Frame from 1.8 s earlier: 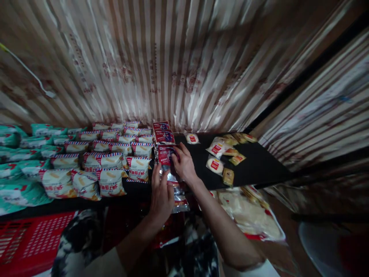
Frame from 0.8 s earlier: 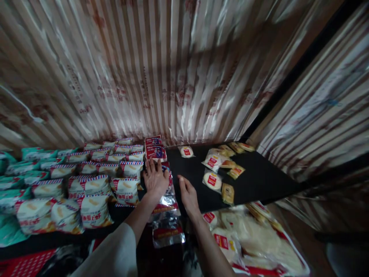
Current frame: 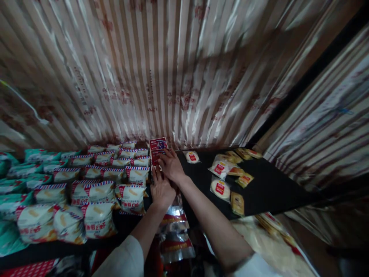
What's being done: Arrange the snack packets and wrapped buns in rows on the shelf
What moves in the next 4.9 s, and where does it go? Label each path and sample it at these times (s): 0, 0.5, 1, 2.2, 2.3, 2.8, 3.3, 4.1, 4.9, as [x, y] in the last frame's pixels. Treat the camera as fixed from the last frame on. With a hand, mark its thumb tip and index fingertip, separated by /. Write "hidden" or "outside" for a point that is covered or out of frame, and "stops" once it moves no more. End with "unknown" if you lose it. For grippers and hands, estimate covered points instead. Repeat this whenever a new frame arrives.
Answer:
left hand: [172, 181]/[164, 168] [166, 181]/[164, 169] [165, 181]/[164, 169] [165, 181]/[163, 170] [166, 181]/[164, 170] [164, 181]/[163, 169] [163, 180]/[164, 168] [161, 180]/[164, 167] [172, 181]/[164, 168]
right hand: [159, 160]/[157, 156] [152, 154]/[152, 148] [152, 155]/[152, 150] [151, 157]/[149, 152] [151, 158]/[149, 152] [151, 157]/[151, 150] [151, 158]/[150, 151] [149, 155]/[150, 151] [171, 155]/[169, 153]

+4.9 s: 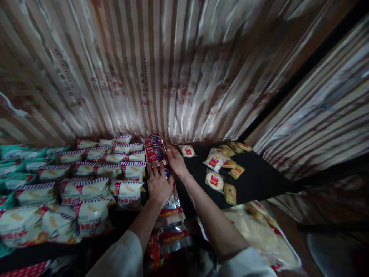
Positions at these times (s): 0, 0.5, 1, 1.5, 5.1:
red and silver foil snack packet: [165, 191] [165, 191] [162, 189] [164, 191] [158, 193]
right hand: [168, 150]/[165, 148] [181, 181]/[172, 175] [180, 181]/[169, 177] [185, 187]/[177, 181] [137, 248]/[130, 247]

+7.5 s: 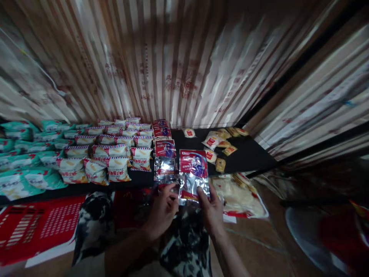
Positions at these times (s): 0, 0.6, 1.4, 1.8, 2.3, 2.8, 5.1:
red and silver foil snack packet: [193, 176] [171, 150] [165, 128] stops
left hand: [179, 199]/[177, 185] [163, 175]/[162, 165] [172, 141]/[170, 131] [171, 137]/[170, 129] [169, 138]/[168, 130] [168, 138]/[167, 131] unknown
right hand: [200, 187]/[201, 179] [177, 156]/[180, 150] [169, 125]/[171, 123] [167, 126]/[167, 125] [166, 128]/[166, 130] [166, 128]/[165, 129] [141, 192]/[140, 195]

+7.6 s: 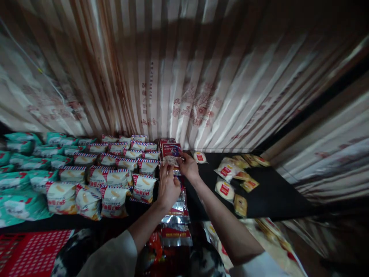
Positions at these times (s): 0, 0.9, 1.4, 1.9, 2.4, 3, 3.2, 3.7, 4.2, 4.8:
red plastic basket of snack packets: [159, 250] [159, 250] [159, 250] [159, 250] [159, 250] [159, 250] [159, 250] [140, 253] [141, 258] outside
left hand: [173, 179]/[174, 165] [174, 183]/[172, 167] [175, 184]/[173, 171] [176, 187]/[174, 174] [175, 186]/[173, 174] [173, 197]/[177, 188] [156, 248]/[165, 244] outside outside outside
right hand: [180, 158]/[179, 154] [164, 151]/[163, 147] [162, 153]/[161, 149] [161, 154]/[161, 150] [161, 153]/[161, 149] [167, 157]/[164, 152] [170, 212]/[162, 204] outside outside outside

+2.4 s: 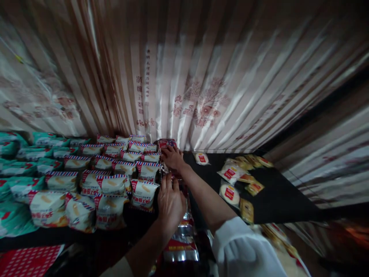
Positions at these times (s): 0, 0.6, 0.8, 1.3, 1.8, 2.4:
left hand: [179, 192]/[176, 178] [177, 207]/[182, 196] [159, 268]/[169, 262] outside outside outside
right hand: [162, 155]/[161, 150] [170, 161]/[166, 155] [177, 231]/[167, 221] outside outside outside

